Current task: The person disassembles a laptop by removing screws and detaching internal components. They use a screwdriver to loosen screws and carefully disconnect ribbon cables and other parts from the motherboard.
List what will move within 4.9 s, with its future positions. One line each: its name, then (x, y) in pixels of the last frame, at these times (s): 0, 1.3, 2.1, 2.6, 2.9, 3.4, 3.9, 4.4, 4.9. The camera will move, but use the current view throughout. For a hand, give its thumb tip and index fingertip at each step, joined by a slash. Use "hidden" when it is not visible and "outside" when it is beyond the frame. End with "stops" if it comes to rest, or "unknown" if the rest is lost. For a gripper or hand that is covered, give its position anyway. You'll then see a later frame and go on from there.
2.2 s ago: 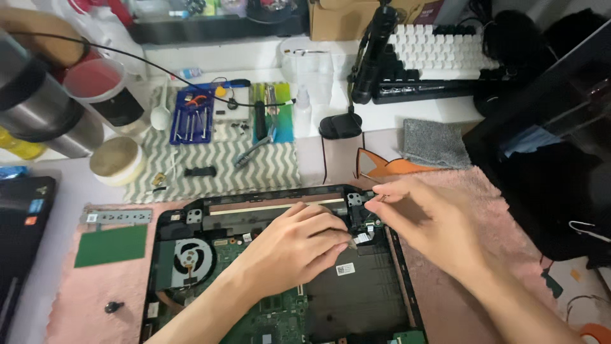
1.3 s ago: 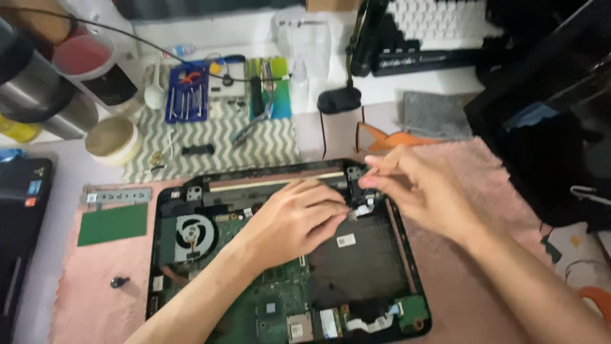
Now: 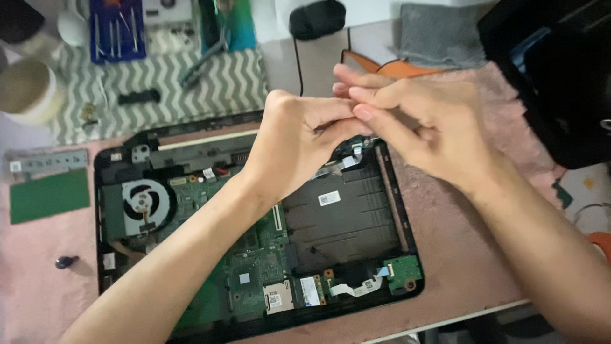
slim silver precision screwdriver: hidden hidden hidden (364, 112) (371, 104) (382, 90) (394, 71) (387, 91) (372, 100)
left hand: (371, 121)/(362, 134) (343, 143)/(353, 132) (344, 143)/(354, 134) (341, 143)/(351, 133) (342, 144)/(352, 133) (341, 143)/(352, 134) (338, 144)/(350, 134) stops
right hand: (360, 113)/(355, 109) (362, 110)/(344, 86) (358, 130)/(344, 88) (368, 110)/(343, 85) (349, 123)/(346, 87) (385, 91)/(380, 23) (384, 131)/(371, 116) (379, 142)/(371, 130) (375, 149)/(380, 130)

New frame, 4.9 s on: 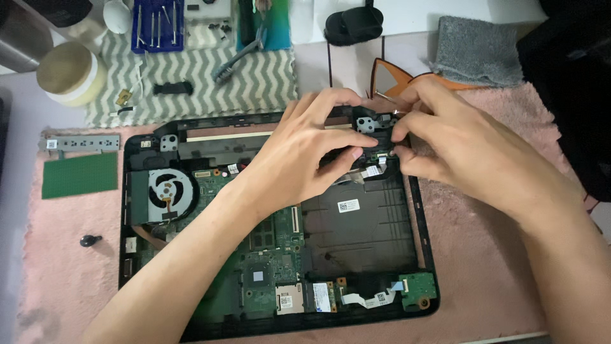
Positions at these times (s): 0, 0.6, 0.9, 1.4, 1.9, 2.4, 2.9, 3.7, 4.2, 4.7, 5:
slim silver precision screwdriver: (399, 113) (419, 99) (412, 123) (399, 129) (403, 136) (393, 134) (392, 132) (383, 137) (389, 133) (403, 120) (426, 100)
left hand: (359, 152)/(376, 143) (369, 189)/(367, 148) (354, 194)/(337, 172) (352, 188)/(337, 181) (355, 185)/(339, 180) (361, 183)/(342, 178) (362, 180)/(345, 175) (366, 175)/(350, 168) (368, 177)/(351, 169) stops
right hand: (397, 162)/(404, 144) (423, 110)/(429, 58) (406, 123)/(417, 109) (397, 135)/(404, 122) (398, 141)/(408, 135) (404, 125)/(388, 114) (388, 135)/(392, 95) (391, 131)/(377, 112) (398, 127)/(378, 94) (392, 134)/(404, 75) (414, 112)/(439, 50)

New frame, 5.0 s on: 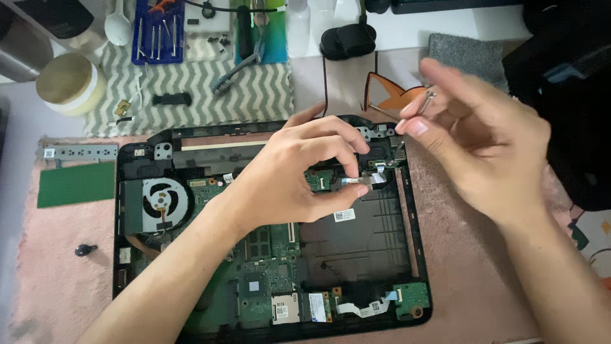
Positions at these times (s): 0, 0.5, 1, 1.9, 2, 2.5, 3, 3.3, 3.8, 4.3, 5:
slim silver precision screwdriver: (417, 115) (441, 109) (451, 72) outside outside (213, 11) (216, 23) outside (383, 99) (354, 191) (298, 205)
small green USB port board: (392, 159) (392, 159) (392, 159) (350, 141) (346, 141) (344, 144) (337, 148) (347, 131) (343, 100) (291, 194) (228, 215)
short white ribbon cable: (366, 180) (370, 178) (358, 177) (318, 110) (312, 109) (307, 116) (304, 118) (301, 105) (294, 83) (244, 159) (178, 198)
left hand: (365, 191)/(349, 181) (371, 189)/(353, 183) (349, 188)/(339, 180) (320, 124)/(329, 114) (312, 120)/(327, 110) (302, 117)/(314, 116) (300, 116)/(306, 115) (295, 90)/(302, 99) (270, 48)/(280, 61) (264, 207)/(241, 133) (195, 241)/(150, 157)
right hand: (406, 126)/(429, 69) (441, 98)/(473, 39) (452, 64)/(490, 1) outside (198, 2)/outside (204, 10)/(218, 4) (204, 2)/outside outside (356, 119)/(352, 82) (309, 194)/(303, 176) (248, 218)/(242, 210)

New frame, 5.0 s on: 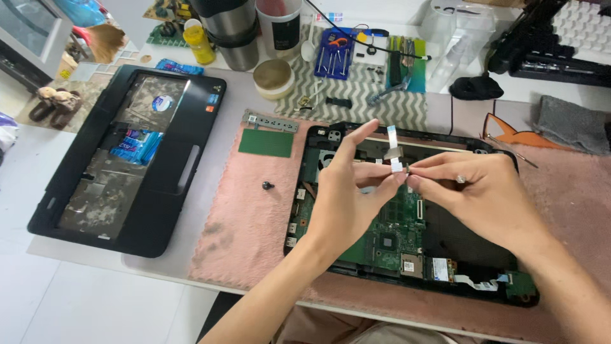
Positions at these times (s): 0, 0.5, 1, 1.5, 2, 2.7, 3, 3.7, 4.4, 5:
slim silver precision screwdriver: (460, 179) (445, 175) (439, 183) (448, 180) (440, 175) (468, 166) (467, 173) (468, 177) (465, 178) (474, 158)
small green USB port board: (408, 175) (394, 175) (396, 168) (398, 169) (386, 173) (412, 161) (411, 166) (412, 168) (411, 168) (408, 160)
short white ribbon cable: (394, 151) (381, 152) (384, 152) (387, 146) (368, 142) (312, 92) stops
left hand: (404, 178)/(377, 124) (387, 178)/(362, 124) (388, 175)/(364, 120) (391, 172)/(366, 115) (375, 168)/(353, 115) (310, 92)/(303, 96) (302, 97)/(298, 101) (312, 92)/(308, 97) (308, 90)/(303, 97) (378, 149)/(381, 145)
right hand: (413, 183)/(407, 178) (403, 179)/(394, 175) (401, 173)/(394, 170) (405, 177)/(398, 168) (399, 181)/(390, 172) (427, 163)/(419, 158) (427, 169)/(419, 165) (427, 170)/(419, 165) (425, 170)/(418, 167) (418, 162)/(419, 148)

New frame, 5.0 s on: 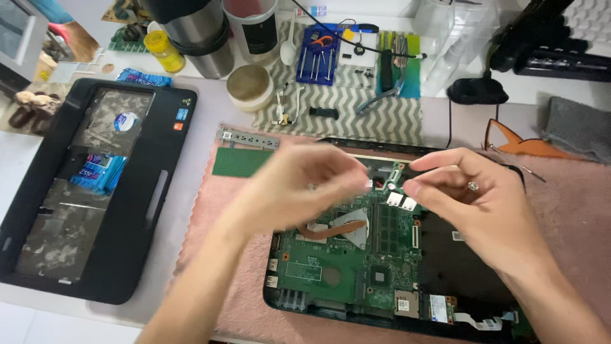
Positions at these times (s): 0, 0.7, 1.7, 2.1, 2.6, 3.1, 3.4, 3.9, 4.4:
slim silver precision screwdriver: (473, 186) (412, 163) (417, 170) (414, 164) (398, 144) (388, 147) (368, 145) (343, 93) hidden
small green USB port board: (398, 185) (344, 165) (347, 158) (346, 157) (345, 168) (331, 156) (319, 141) (312, 93) (307, 97)
left hand: (361, 183)/(366, 172) (341, 179)/(340, 168) (336, 173)/(343, 141) (334, 170)/(341, 142) (337, 175)/(348, 159) (322, 154)/(332, 145) (306, 138)/(312, 129) (274, 122)/(284, 115) (273, 121)/(282, 114)
right hand: (409, 188)/(410, 172) (369, 178)/(360, 163) (375, 163)/(369, 176) (374, 161)/(365, 160) (357, 156)/(355, 148) (355, 158)/(351, 139) (352, 140)/(340, 132) (327, 92)/(331, 86) (319, 120)/(319, 112)

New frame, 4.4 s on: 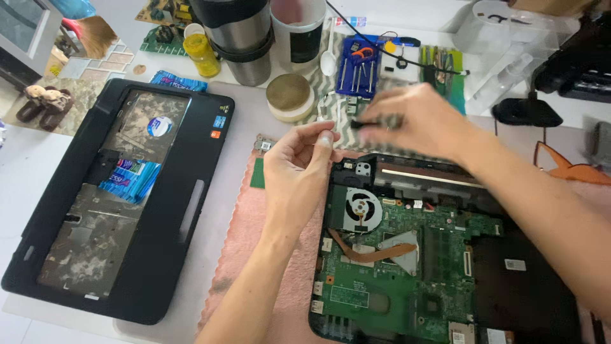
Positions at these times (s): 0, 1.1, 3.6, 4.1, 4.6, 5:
slim silver precision screwdriver: hidden (535, 128) hidden hidden outside outside
small black plastic hinge cover: (365, 125) (404, 82) (404, 82) (404, 82) (404, 82) hidden
right hand: (363, 132)/(362, 124) (516, 124)/(501, 120) unknown

